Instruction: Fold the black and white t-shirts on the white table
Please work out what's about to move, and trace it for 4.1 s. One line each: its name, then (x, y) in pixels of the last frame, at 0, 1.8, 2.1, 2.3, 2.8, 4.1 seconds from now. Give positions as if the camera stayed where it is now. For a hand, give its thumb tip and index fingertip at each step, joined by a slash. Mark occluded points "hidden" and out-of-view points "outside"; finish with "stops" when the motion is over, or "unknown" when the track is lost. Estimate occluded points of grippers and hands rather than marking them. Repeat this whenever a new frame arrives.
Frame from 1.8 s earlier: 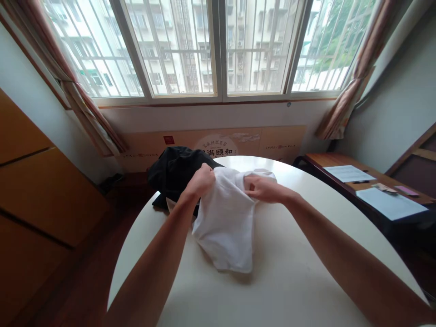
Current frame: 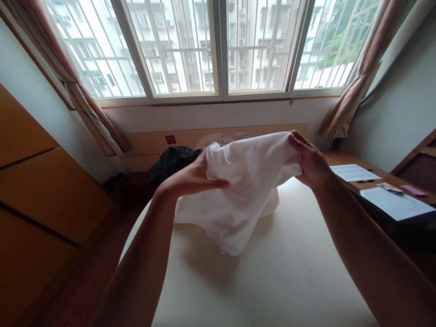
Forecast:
white t-shirt: (240, 186) hidden (198, 180) stops
right hand: (285, 139)/(284, 145) (231, 262)/(220, 240) (230, 260)/(220, 246) (245, 242)/(246, 251) (261, 249)/(251, 235) (259, 282)/(247, 227)

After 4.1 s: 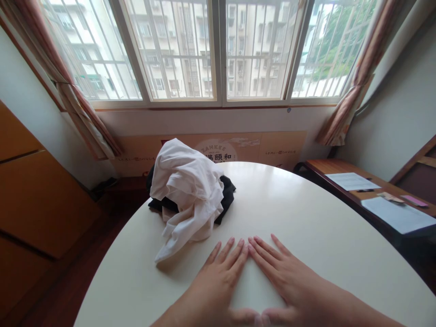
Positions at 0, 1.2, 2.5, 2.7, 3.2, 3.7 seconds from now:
white t-shirt: (189, 189) (189, 189) (189, 189) (195, 189) (248, 227) (289, 281)
left hand: (260, 326)/(250, 247) (265, 324)/(251, 247) (194, 202)/(202, 197) (184, 187)/(186, 176) (295, 234)/(279, 241) (264, 235)/(241, 250)
right hand: (261, 324)/(247, 248) (262, 322)/(246, 249) (282, 240)/(282, 249) (280, 245)/(271, 232) (280, 258)/(272, 232) (315, 198)/(305, 216)

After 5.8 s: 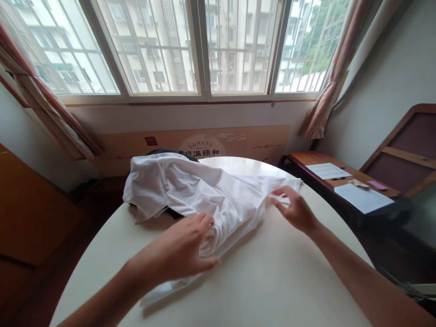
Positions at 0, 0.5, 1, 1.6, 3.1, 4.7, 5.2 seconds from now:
white t-shirt: (215, 202) (212, 221) (223, 232) (222, 244) (224, 228) (231, 218) (232, 219)
left hand: (213, 241)/(211, 231) (160, 202)/(158, 204) (202, 297)/(212, 272) (194, 190)/(199, 189) unknown
right hand: (270, 202)/(274, 197) (287, 191)/(283, 191) (261, 212)/(258, 212) (265, 205)/(263, 196) (275, 201)/(278, 192) (274, 199)/(275, 189) (274, 199)/(274, 189)

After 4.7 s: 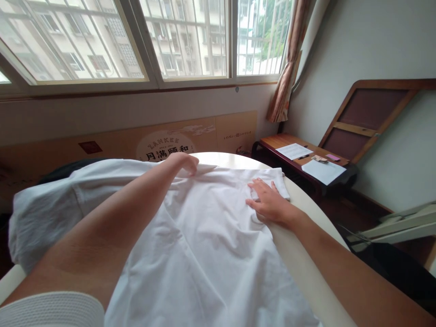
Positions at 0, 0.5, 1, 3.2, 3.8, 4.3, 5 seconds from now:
white t-shirt: (201, 236) (203, 237) (198, 235) (178, 309) (182, 307) (168, 292) (159, 281)
right hand: (249, 201)/(248, 186) (248, 200)/(248, 186) (248, 200)/(247, 187) outside/(262, 301) (293, 305)/(277, 269) (265, 306)/(249, 267) outside/(225, 314)

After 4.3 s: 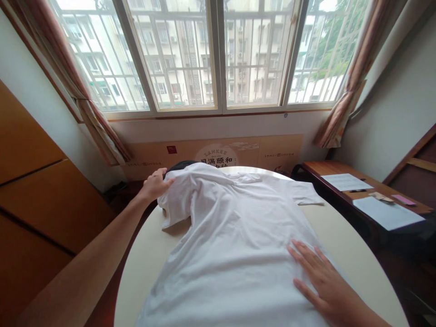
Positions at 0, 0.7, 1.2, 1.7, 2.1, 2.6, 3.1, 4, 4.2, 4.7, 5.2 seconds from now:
white t-shirt: (235, 241) (235, 230) (239, 241) (244, 237) (246, 231) (246, 228) (245, 228) (242, 226) (254, 232) (249, 230) (236, 235)
left hand: (174, 178)/(166, 171) (188, 156)/(182, 154) (247, 221)/(242, 205) (248, 239)/(244, 219) stops
right hand: (295, 280)/(286, 250) (273, 308)/(271, 261) (257, 248)/(252, 228) (259, 246)/(254, 224) (259, 180)/(257, 176) (255, 186)/(259, 186) (256, 183)/(263, 185) unknown

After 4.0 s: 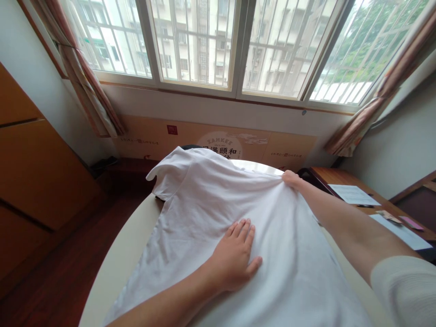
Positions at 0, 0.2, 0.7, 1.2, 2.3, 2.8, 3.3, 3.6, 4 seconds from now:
white t-shirt: (255, 238) (257, 237) (258, 239) (240, 242) (247, 236) (241, 234) (243, 239) (244, 241) (244, 245)

